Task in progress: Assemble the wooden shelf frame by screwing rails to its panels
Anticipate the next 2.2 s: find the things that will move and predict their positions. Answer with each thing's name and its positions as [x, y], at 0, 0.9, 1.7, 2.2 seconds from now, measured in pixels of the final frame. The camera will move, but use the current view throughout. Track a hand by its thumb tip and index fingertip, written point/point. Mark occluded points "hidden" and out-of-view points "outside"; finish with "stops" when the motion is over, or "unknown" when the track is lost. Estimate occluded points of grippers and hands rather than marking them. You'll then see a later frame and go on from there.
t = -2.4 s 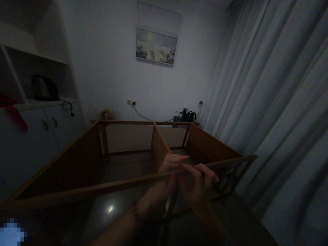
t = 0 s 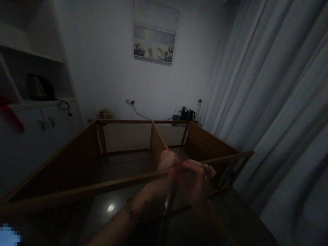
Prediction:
right hand: [180, 171]/[185, 166] [181, 174]/[184, 174] stops

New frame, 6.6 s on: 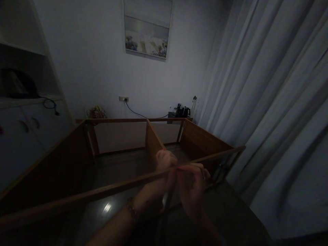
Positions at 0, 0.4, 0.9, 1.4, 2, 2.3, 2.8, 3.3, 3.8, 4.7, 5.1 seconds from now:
left hand: [178, 172]/[180, 174] [181, 180]/[182, 172] [177, 166]/[179, 168] [177, 169]/[178, 168] stops
right hand: [180, 170]/[181, 170] [178, 170]/[180, 167] [178, 169]/[181, 167] [180, 168]/[182, 167] [192, 194]/[197, 191] [196, 189]/[188, 187] [200, 197]/[186, 198] [204, 196]/[190, 203] [194, 187]/[185, 195] [189, 194]/[184, 196] [188, 193]/[190, 197]

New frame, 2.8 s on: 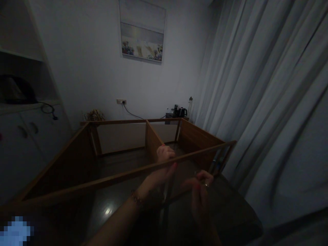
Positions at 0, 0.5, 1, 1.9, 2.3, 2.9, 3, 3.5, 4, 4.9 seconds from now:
right hand: [195, 183]/[184, 186] [197, 178]/[186, 186] [189, 172]/[182, 180] [185, 178]/[181, 180] [184, 178]/[186, 180] [186, 175]/[187, 178] [186, 175]/[185, 177] [181, 182]/[174, 179] [181, 177]/[175, 175] [187, 174]/[183, 165]

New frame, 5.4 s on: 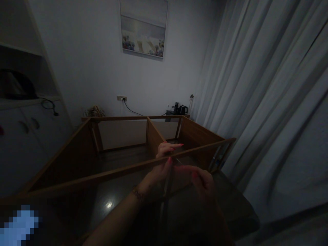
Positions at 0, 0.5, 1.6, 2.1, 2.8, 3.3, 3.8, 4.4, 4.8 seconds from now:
right hand: [188, 172]/[179, 170] [180, 176]/[180, 178] [187, 168]/[186, 175] [188, 166]/[184, 163] [180, 175]/[177, 173] [187, 167]/[184, 165] [188, 168]/[189, 159] [189, 170]/[182, 173] [182, 175]/[178, 173]

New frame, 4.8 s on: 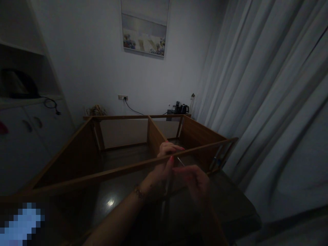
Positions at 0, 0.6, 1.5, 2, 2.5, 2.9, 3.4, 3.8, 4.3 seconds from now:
right hand: [184, 175]/[179, 172] [194, 161]/[187, 160] [187, 168]/[182, 164] [184, 174]/[181, 171] [193, 161]/[189, 158] [188, 168]/[186, 166] [187, 166]/[194, 179] [188, 162]/[185, 175] [187, 175]/[182, 171]

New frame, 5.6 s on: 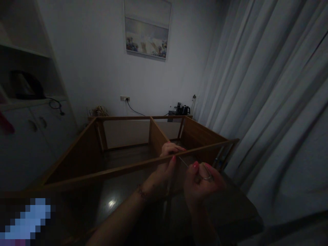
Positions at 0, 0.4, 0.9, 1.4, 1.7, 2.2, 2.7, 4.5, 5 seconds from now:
left hand: [175, 158]/[178, 153] [175, 158]/[178, 154] [175, 158]/[179, 154] [175, 158]/[178, 153] [175, 157]/[179, 154] [175, 162]/[177, 152] [111, 228]/[117, 219] [86, 158]/[82, 157] unknown
right hand: [195, 163]/[195, 169] [193, 164]/[187, 171] [194, 164]/[186, 181] [188, 167]/[184, 164] [190, 166]/[181, 171] [197, 175]/[191, 179] [183, 180]/[181, 180] unknown

